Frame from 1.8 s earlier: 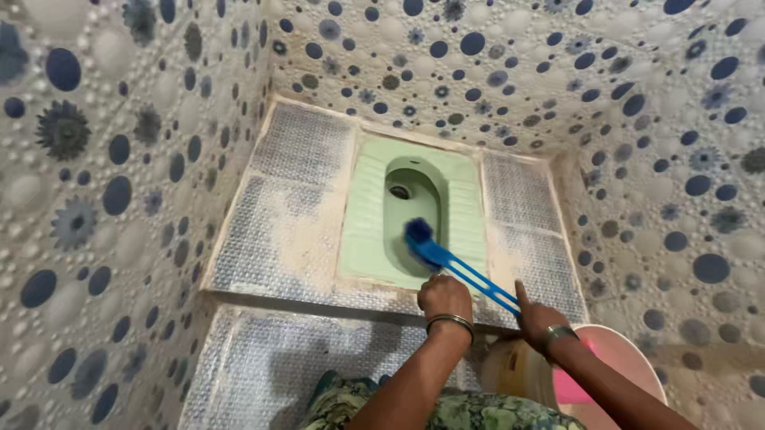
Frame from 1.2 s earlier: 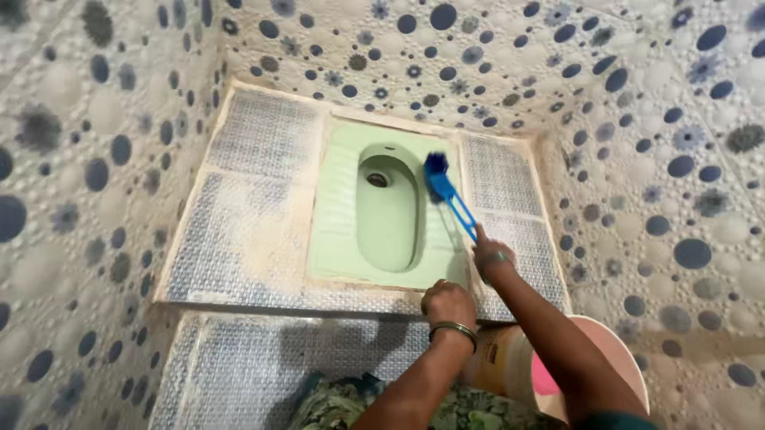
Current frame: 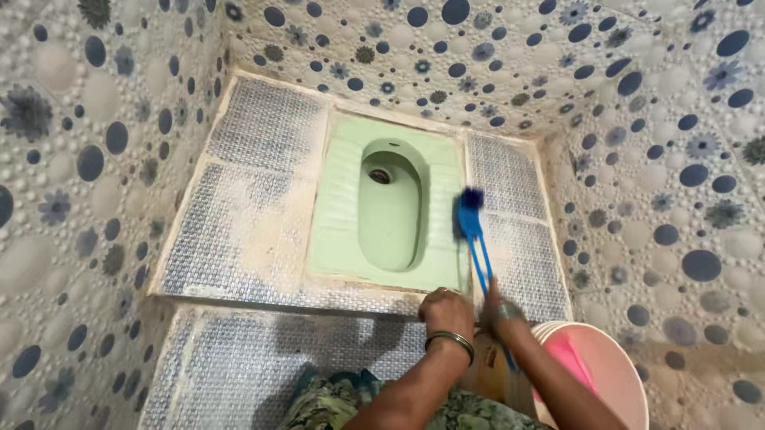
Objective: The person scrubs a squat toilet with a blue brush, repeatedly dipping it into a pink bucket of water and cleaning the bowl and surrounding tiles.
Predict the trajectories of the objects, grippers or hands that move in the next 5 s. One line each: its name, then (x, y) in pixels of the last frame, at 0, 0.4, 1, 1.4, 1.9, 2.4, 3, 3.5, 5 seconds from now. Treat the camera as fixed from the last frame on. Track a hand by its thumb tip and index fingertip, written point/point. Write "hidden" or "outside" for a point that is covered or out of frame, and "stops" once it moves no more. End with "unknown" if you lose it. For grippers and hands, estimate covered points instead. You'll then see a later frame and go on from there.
blue toilet brush: (478, 253) (464, 204) (464, 171) (473, 170) (441, 166) (436, 171) (401, 177) (447, 196) (398, 288)
left hand: (447, 306)/(436, 305) (448, 310)/(437, 305) (452, 302)/(433, 299) (442, 302)/(430, 303) (445, 292)/(431, 273) (461, 284)/(474, 246) (472, 286)/(468, 255) (479, 301)/(480, 268) (428, 320)/(441, 331)
right hand: (484, 313)/(498, 273) (473, 259)/(478, 227) (468, 214)/(470, 196) (478, 215)/(482, 189) (468, 214)/(470, 188) (438, 214)/(449, 185) (407, 216)/(415, 187) (460, 248)/(466, 215) (410, 331)/(417, 311)

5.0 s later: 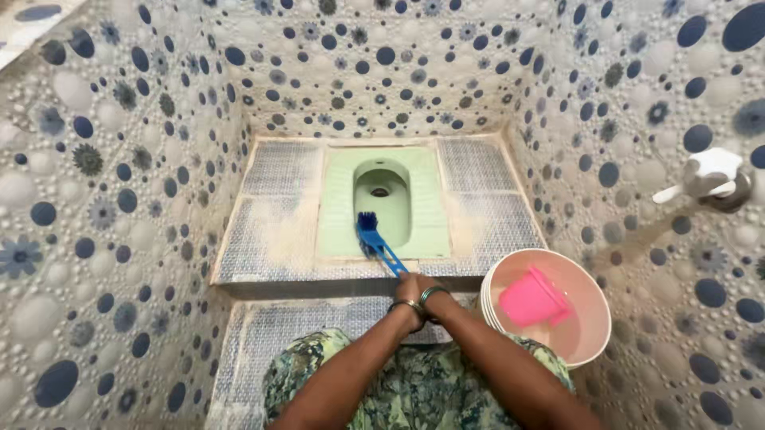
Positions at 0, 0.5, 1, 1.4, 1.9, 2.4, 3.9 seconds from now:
blue toilet brush: (386, 254) (372, 257) (345, 257) (339, 248) (349, 236) (395, 221) (433, 231)
left hand: (410, 270)/(427, 281) (401, 280)/(410, 290) (391, 272)/(399, 278) (388, 261)/(390, 270) (387, 252)/(386, 257) (426, 246)/(425, 252) (450, 253)/(459, 265)
right hand: (404, 288)/(410, 275) (391, 294)/(399, 288) (376, 286)/(382, 281) (374, 278)/(379, 273) (377, 273)/(380, 268) (411, 262)/(415, 257) (445, 272)/(446, 263)

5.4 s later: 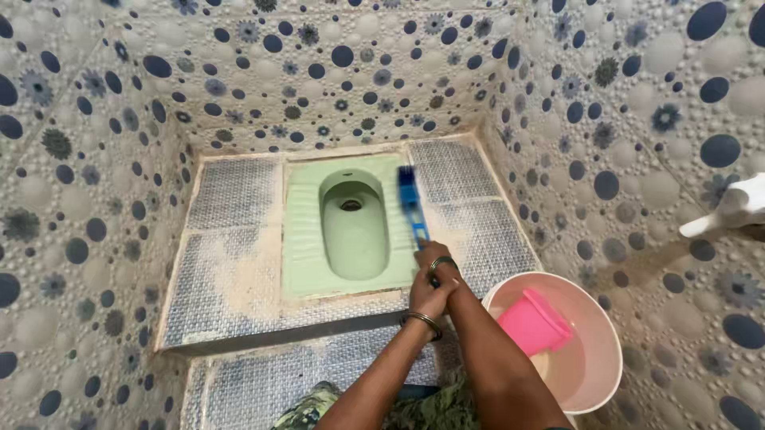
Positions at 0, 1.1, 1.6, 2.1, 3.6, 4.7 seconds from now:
blue toilet brush: (415, 217) (431, 238) (424, 254) (403, 278) (442, 241) (406, 234)
left hand: (455, 282)/(435, 266) (462, 281)/(462, 291) (442, 284)/(437, 305) (424, 315)/(434, 334) (439, 272)/(441, 288) (422, 263)/(424, 278)
right hand: (418, 254)/(419, 240) (433, 269)/(435, 254) (420, 292)/(429, 286) (399, 324)/(406, 326) (416, 277)/(421, 283) (408, 269)/(412, 268)

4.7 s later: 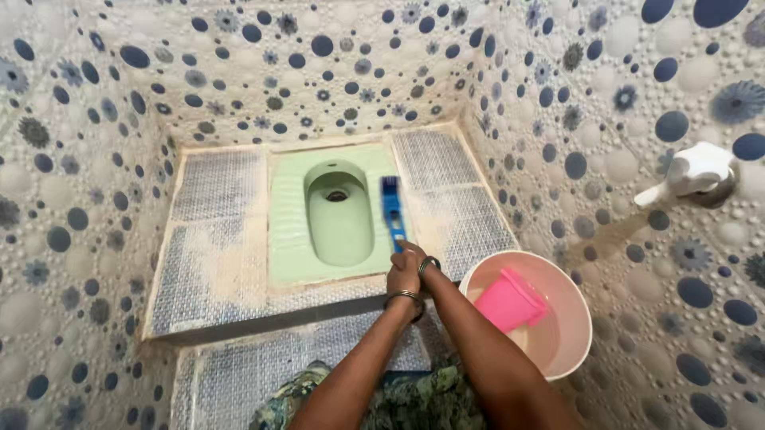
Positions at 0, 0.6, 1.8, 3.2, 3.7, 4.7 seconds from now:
blue toilet brush: (394, 221) (435, 225) (402, 233) (365, 284) (395, 282) (294, 314)
left hand: (409, 248)/(412, 263) (414, 253)/(419, 269) (401, 266)/(416, 283) (394, 317)/(410, 331) (420, 318)/(439, 339) (360, 343)/(343, 351)
right hand: (396, 256)/(400, 255) (398, 259)/(404, 256) (394, 279)/(396, 268) (384, 327)/(383, 310) (414, 332)/(409, 317) (330, 356)/(320, 336)

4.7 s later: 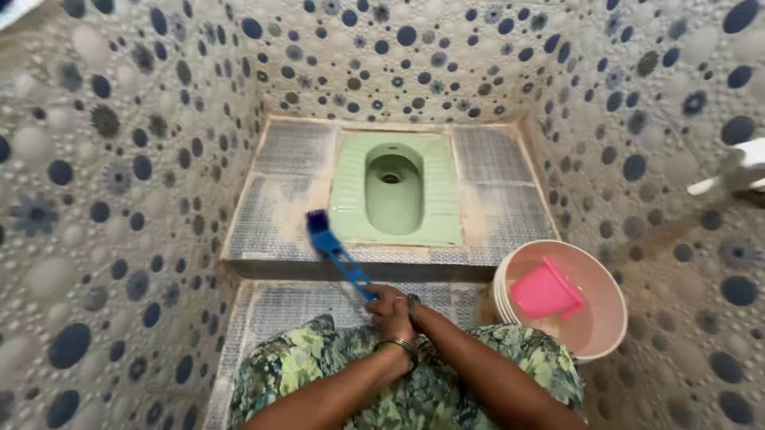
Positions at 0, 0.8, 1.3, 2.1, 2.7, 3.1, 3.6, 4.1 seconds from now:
blue toilet brush: (343, 262) (356, 217) (365, 203) (361, 204) (451, 221) (447, 214) (460, 216) (446, 230)
left hand: (399, 293)/(381, 302) (388, 244)/(381, 258) (381, 232)/(377, 243) (388, 233)/(375, 244) (459, 240)/(474, 255) (451, 243)/(468, 259) (466, 246)/(469, 259) (462, 257)/(466, 278)
right hand: (370, 304)/(361, 287) (371, 265)/(367, 252) (362, 253)/(359, 242) (370, 257)/(367, 250) (462, 264)/(457, 257) (447, 257)/(450, 253) (470, 281)/(450, 255) (455, 278)/(452, 266)

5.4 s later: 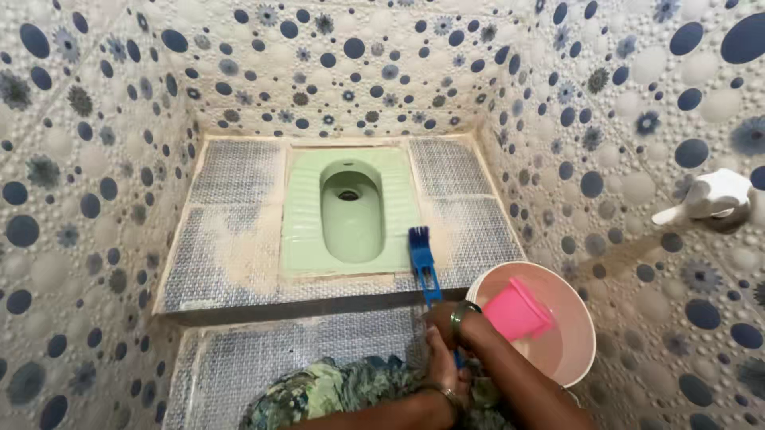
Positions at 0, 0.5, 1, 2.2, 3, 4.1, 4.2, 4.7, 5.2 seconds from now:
blue toilet brush: (427, 278) (403, 259) (299, 249) (307, 225) (323, 237) (294, 231) (295, 246) (318, 235) (336, 239)
left hand: (426, 320)/(450, 324) (396, 299)/(426, 309) (314, 295)/(337, 289) (308, 258)/(333, 263) (320, 277)/(343, 286) (306, 253)/(317, 268) (309, 270)/(334, 276) (324, 260)/(343, 273) (328, 308)/(347, 314)
right hand: (435, 330)/(440, 322) (406, 312)/(411, 309) (318, 300)/(324, 302) (312, 275)/(318, 269) (325, 284)/(332, 277) (311, 280)/(315, 273) (324, 295)/(327, 287) (327, 283)/(330, 278) (347, 278)/(347, 265)

